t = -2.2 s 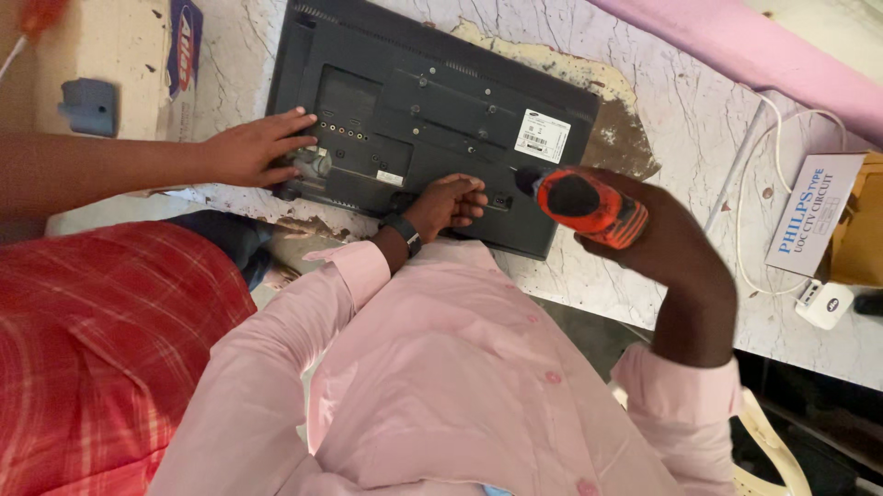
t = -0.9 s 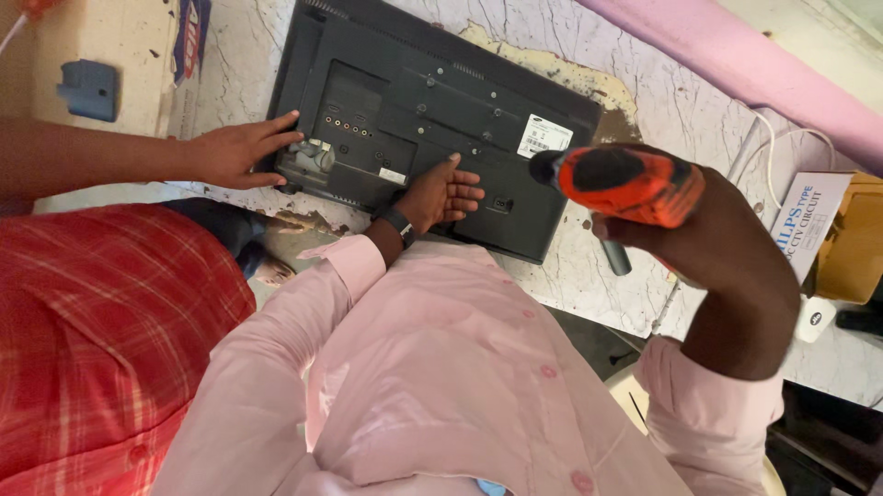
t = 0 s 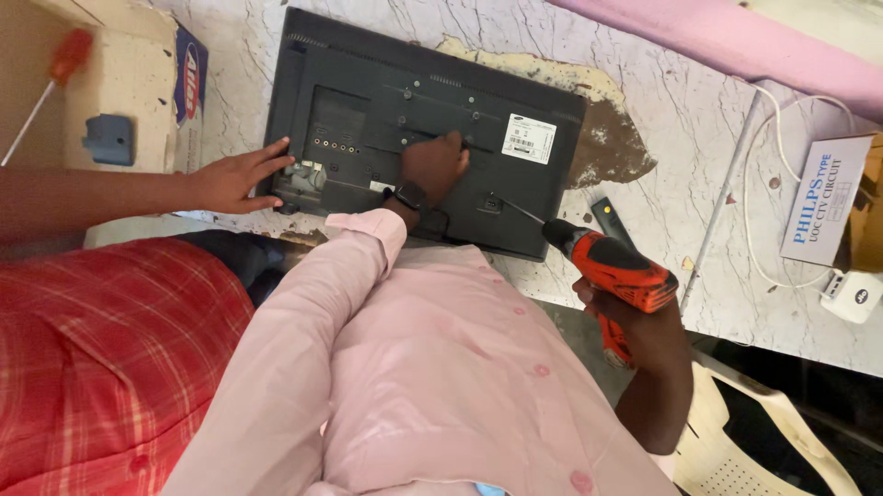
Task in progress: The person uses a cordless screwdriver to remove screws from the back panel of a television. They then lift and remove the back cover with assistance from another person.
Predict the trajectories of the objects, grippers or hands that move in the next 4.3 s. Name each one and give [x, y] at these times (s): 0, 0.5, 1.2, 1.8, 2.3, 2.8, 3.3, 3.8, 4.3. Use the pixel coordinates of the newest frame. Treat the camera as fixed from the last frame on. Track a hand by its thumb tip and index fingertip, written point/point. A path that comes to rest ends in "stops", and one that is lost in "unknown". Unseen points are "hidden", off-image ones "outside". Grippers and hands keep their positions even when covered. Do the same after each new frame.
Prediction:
orange and black cordless screwdriver: [621, 273] [623, 245] [593, 181] [593, 187] [594, 116] [565, 54] [574, 46] [573, 38] [645, 81]
left hand: [465, 152]/[453, 149] [464, 154]/[454, 145] [467, 160]/[457, 153] [457, 163]/[443, 164] [447, 175]/[447, 177] [444, 174]/[445, 175] [446, 177]/[445, 178] [446, 175]/[446, 181] [440, 140]/[451, 156]
right hand: [591, 295]/[591, 269] [585, 262]/[592, 244] [554, 202]/[565, 180] [554, 206]/[563, 189] [577, 163]/[578, 119] [554, 113]/[545, 70] [561, 105]/[553, 72] [559, 94]/[556, 65] [614, 133]/[605, 93]

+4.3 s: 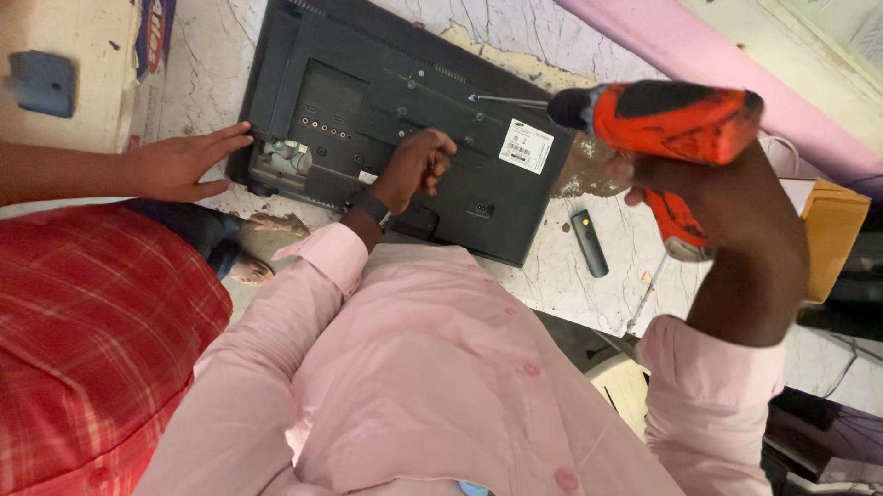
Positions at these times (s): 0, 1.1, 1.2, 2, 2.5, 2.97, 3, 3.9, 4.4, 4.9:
orange and black cordless screwdriver: [668, 124] [561, 196] [556, 197] [542, 215] [546, 213] [506, 183] [502, 172] [487, 107] [496, 119] [574, 182]
left hand: [437, 135]/[446, 152] [394, 157]/[410, 147] [404, 159]/[422, 150] [413, 145]/[429, 147] [416, 141]/[431, 145] [410, 137]/[425, 140] [409, 136]/[424, 139] [393, 156]/[403, 151] [390, 139]/[404, 132] [411, 135]/[392, 119]
right hand: [629, 170]/[626, 128] [529, 228]/[529, 195] [526, 230]/[524, 198] [514, 243]/[515, 211] [518, 242]/[518, 213] [497, 214]/[493, 146] [495, 209]/[489, 139] [482, 164]/[492, 120] [489, 176]/[494, 125] [544, 228]/[550, 187]

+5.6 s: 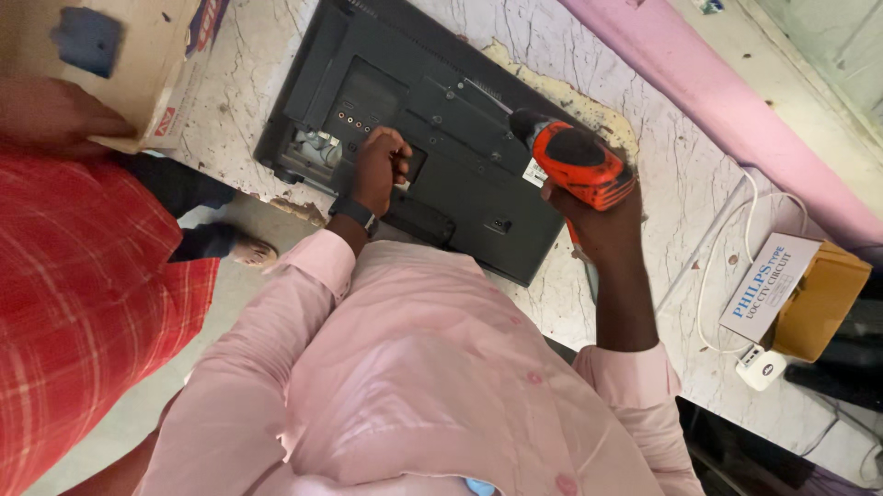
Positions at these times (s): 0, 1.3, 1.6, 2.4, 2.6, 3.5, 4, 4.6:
orange and black cordless screwdriver: [581, 165] [575, 179] [573, 186] [533, 52] [534, 52] [536, 54] [637, 95] [629, 314]
small silver screw: [459, 85] [459, 85] [459, 85] [457, 87] [457, 86] [457, 86] [462, 87] [444, 171]
left hand: [395, 139]/[400, 142] [393, 134]/[396, 150] [394, 134]/[397, 151] [399, 135]/[400, 154] [401, 136]/[401, 155] [402, 138]/[400, 155] [425, 115]/[424, 127] [437, 149]/[447, 170]
right hand: [545, 191]/[557, 164] [541, 205]/[553, 172] [541, 208]/[552, 173] [564, 73]/[571, 34] unknown

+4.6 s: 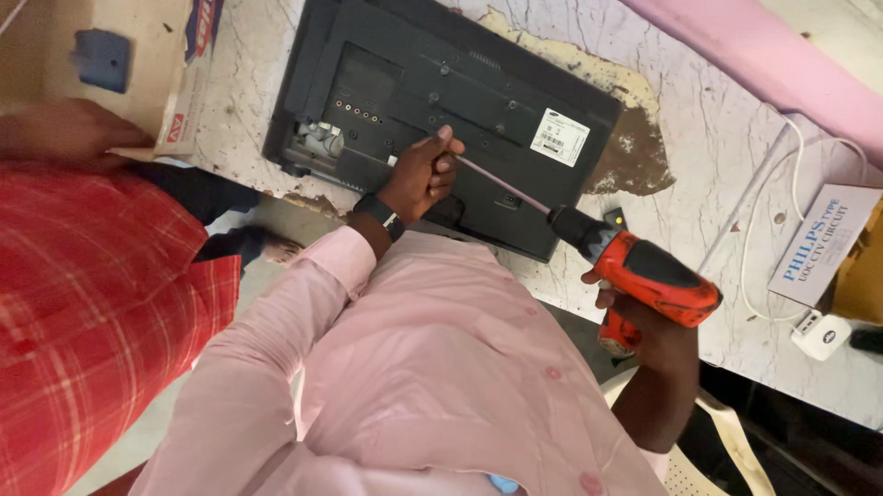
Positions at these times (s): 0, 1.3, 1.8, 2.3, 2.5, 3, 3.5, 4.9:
orange and black cordless screwdriver: [651, 280] [554, 280] [598, 302] [681, 351] [687, 361] [651, 356] [664, 353] [646, 329]
black mounting plate: [470, 112] [470, 112] [470, 112] [470, 112] [470, 112] [476, 105] [480, 103] outside
left hand: [439, 128]/[452, 148] [192, 36]/[183, 53] [178, 28]/[175, 27] [439, 139]/[455, 79] [453, 139]/[487, 68] [486, 141]/[504, 97] [486, 126]/[502, 73] outside
right hand: [612, 300]/[607, 267] [518, 300]/[513, 278] [559, 314]/[568, 285] [640, 347]/[673, 320] [651, 353]/[686, 335] [622, 349]/[658, 338] [637, 335]/[673, 326] [608, 318]/[643, 302]

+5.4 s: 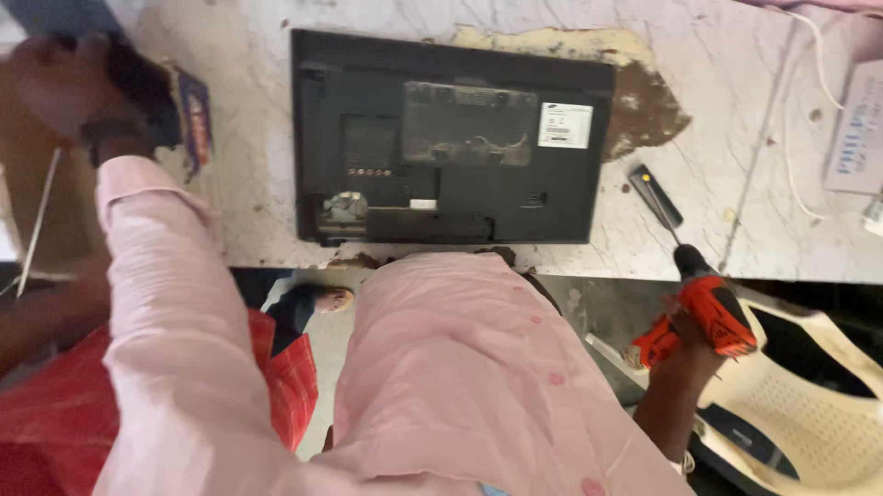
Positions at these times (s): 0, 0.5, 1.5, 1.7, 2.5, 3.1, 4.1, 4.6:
orange and black cordless screwdriver: [715, 314] [703, 273] [757, 152] [756, 131] [745, 48] [748, 59] [743, 41] [873, 82]
left hand: [105, 37]/[59, 21] [192, 75]/[144, 52] [554, 99]/[522, 64] [553, 104]/[526, 67] [525, 91]/[519, 78] [522, 91]/[518, 79] [520, 91]/[516, 78] [573, 58]/[570, 63]
right hand: [669, 305]/[693, 280] [672, 283]/[710, 263] [725, 168]/[738, 136] [723, 151]/[741, 110] [742, 85]/[731, 29] [725, 92]/[726, 73] [733, 80]/[736, 42] [828, 126]/[830, 89]

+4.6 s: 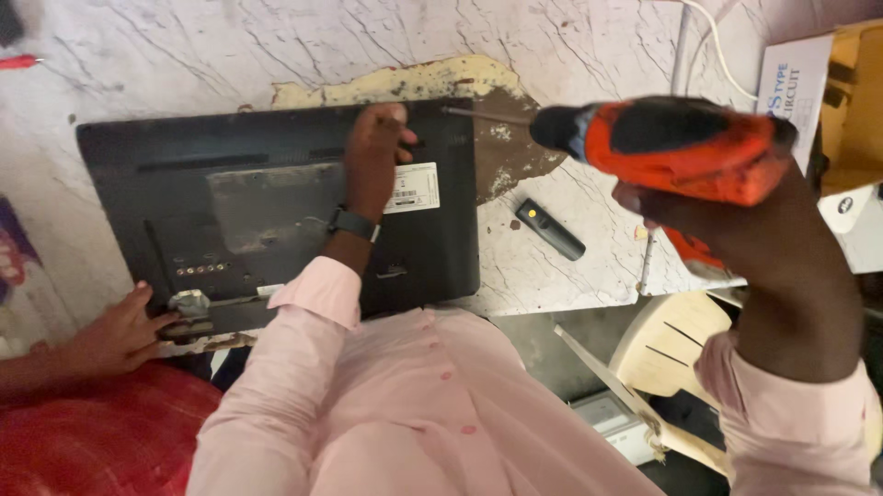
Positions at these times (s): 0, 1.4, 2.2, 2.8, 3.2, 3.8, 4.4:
orange and black cordless screwdriver: [679, 152] [345, 117] [290, 76] [289, 77] [336, 80] [358, 205] [124, 125]
left hand: [398, 109]/[406, 107] [270, 173]/[288, 199] [268, 171]/[285, 200] [267, 169]/[282, 199] [268, 165]/[293, 182] [216, 175]/[246, 183] [118, 193]/[149, 209]
right hand: [636, 207]/[640, 156] [343, 166]/[326, 100] [318, 128]/[316, 99] [316, 131]/[310, 90] [351, 148]/[327, 84] [357, 256]/[333, 218] [145, 179]/[123, 143]

